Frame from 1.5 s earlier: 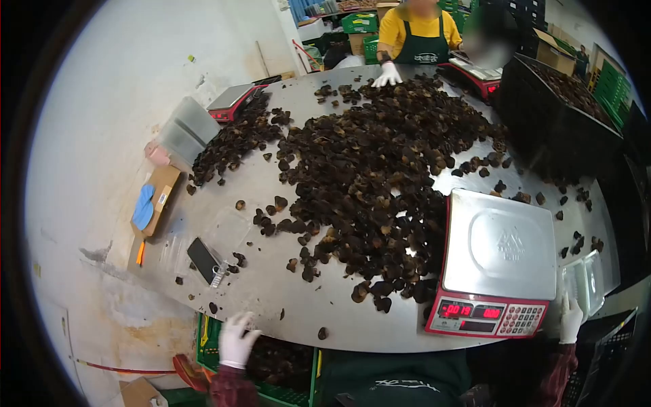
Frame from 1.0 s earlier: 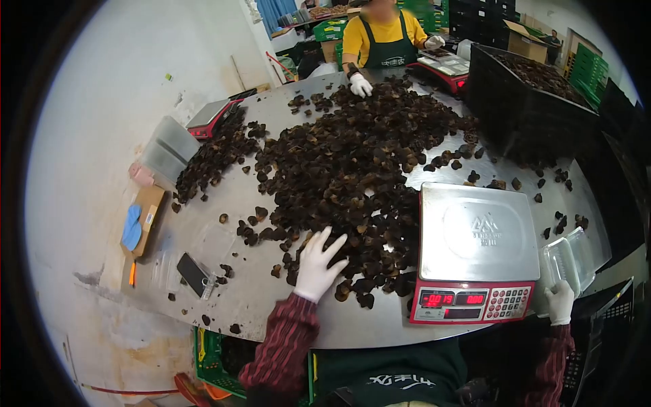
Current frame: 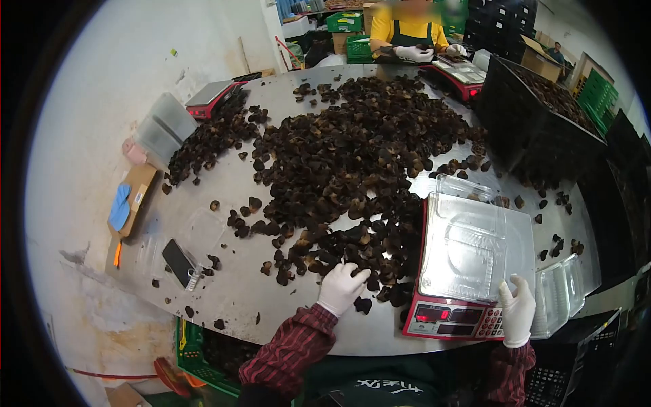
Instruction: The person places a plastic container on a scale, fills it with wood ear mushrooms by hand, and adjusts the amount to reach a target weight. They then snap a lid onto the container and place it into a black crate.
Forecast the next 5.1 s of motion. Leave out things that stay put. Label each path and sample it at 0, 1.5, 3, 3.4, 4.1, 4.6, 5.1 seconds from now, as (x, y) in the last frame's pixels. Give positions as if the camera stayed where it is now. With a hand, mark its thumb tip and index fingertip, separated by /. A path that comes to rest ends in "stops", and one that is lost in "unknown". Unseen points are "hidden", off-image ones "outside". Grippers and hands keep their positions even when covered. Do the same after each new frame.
portion of dark wood ear mushrooms: (351, 269) (456, 267) (467, 267) (455, 268) (455, 268) (455, 268) (475, 275)
left hand: (364, 284)/(366, 271) (443, 252)/(444, 240) (480, 276)/(490, 260) (439, 206)/(436, 187) (473, 212)/(478, 208) (483, 217)/(493, 212) (496, 256)/(512, 246)
right hand: (501, 285)/(514, 278) (493, 280)/(491, 281) (509, 287)/(504, 286) (501, 287)/(498, 289) (493, 287)/(489, 303) stops

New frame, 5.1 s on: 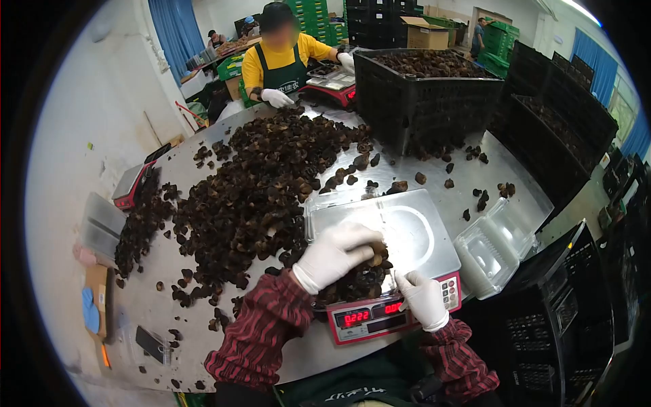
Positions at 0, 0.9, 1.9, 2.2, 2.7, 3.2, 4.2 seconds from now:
clear plastic clamshell container: (351, 257) (353, 256) (357, 254) (357, 254) (364, 273) (362, 278) (566, 305)
portion of dark wood ear mushrooms: (356, 275) (354, 267) (359, 271) (359, 271) (365, 270) (364, 278) (565, 307)
left hand: (368, 251)/(380, 235) (358, 297)/(353, 284) (353, 292)/(350, 274) (327, 256)/(322, 234) (310, 286)/(307, 272) (310, 306)/(302, 291) (314, 315)/(316, 306)
right hand: (395, 275)/(401, 289) (372, 299)/(378, 294) (431, 295)/(433, 299) (452, 285)/(457, 300) (413, 278)/(404, 300) (394, 295)/(391, 304) (585, 312)/(581, 315)

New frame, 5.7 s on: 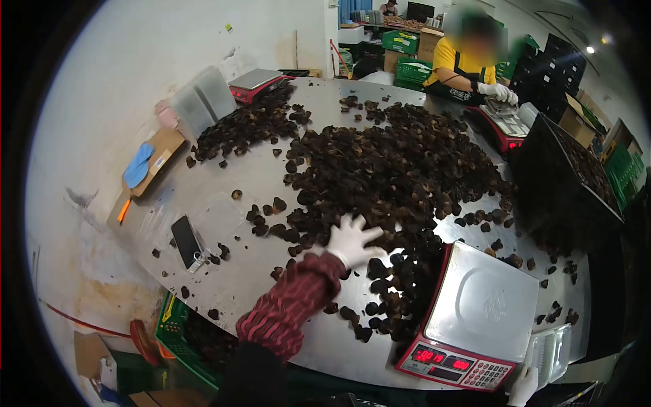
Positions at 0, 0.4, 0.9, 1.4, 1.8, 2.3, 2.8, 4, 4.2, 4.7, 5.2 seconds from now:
clear plastic clamshell container: (549, 354) (549, 354) (549, 354) (549, 354) (549, 354) (546, 357) (542, 323) (488, 318) (490, 319) (491, 320) (472, 304)
portion of dark wood ear mushrooms: hidden hidden hidden hidden hidden hidden hidden (328, 286) (328, 286) (348, 279) (473, 332)
left hand: (380, 258)/(378, 232) (349, 258)/(355, 244) (322, 247)/(328, 238) (317, 265)/(330, 257) (233, 306)/(241, 301) (301, 287)/(305, 272) (372, 299)/(380, 284) (256, 327)/(250, 297) (336, 319)/(336, 284) (352, 283)/(357, 275) (467, 339)/(478, 328)
right hand: (526, 366)/(526, 372) (525, 365)/(526, 371) (525, 366)/(527, 370) (527, 365)/(526, 373) (527, 367)/(526, 374) (525, 372)/(530, 376) (504, 365)/(512, 375) (524, 353)/(523, 358) (518, 355)/(519, 358) (510, 349)/(503, 354) (498, 337)/(490, 342)

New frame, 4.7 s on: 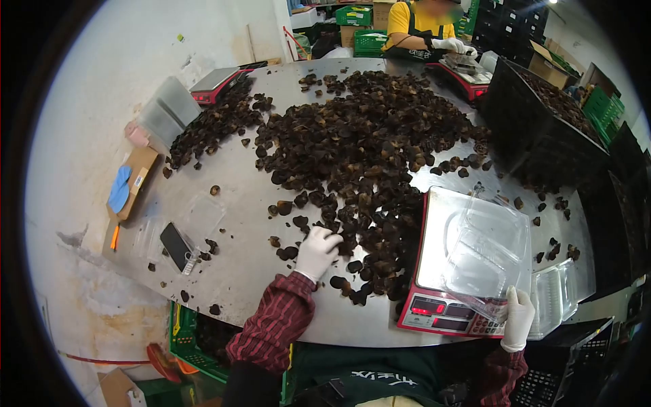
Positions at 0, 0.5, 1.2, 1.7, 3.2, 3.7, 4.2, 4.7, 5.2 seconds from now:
clear plastic clamshell container: (485, 260) (460, 246) (456, 251) (457, 252) (461, 246) stops
portion of dark wood ear mushrooms: (332, 244) (466, 272) (460, 269) (460, 269) (460, 269) (460, 269) (469, 266) (456, 265) (456, 265)
left hand: (336, 248)/(340, 239) (461, 281)/(469, 268) (391, 260)/(395, 234) (395, 221)/(399, 211) (361, 260)/(363, 252) (358, 261)/(358, 255) (476, 286)/(488, 268) (441, 255)/(448, 234) (367, 237)/(373, 221)
right hand: (512, 288)/(506, 294) (495, 276)/(488, 283) (495, 277)/(490, 279) (492, 280)/(490, 280) (517, 291)/(516, 286) (507, 290)/(507, 284) (500, 283)/(505, 277) (507, 279)/(512, 271) (517, 278)/(523, 268)

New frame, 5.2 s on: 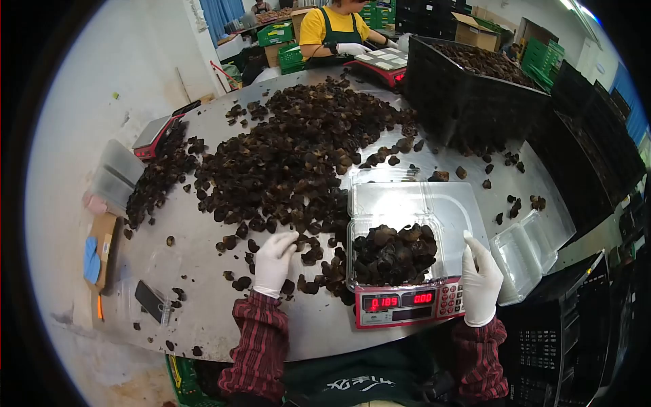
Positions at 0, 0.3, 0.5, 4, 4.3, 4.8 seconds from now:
clear plastic clamshell container: (394, 234) (394, 234) (394, 234) hidden hidden (575, 361)
portion of dark wood ear mushrooms: (394, 254) (394, 254) (394, 254) hidden hidden (574, 362)
left hand: (300, 251)/(300, 234) (310, 259)/(312, 250) (337, 237)/(336, 220) unknown
right hand: (460, 252)/(465, 240) (455, 258)/(457, 248) (457, 264)/(459, 253) unknown

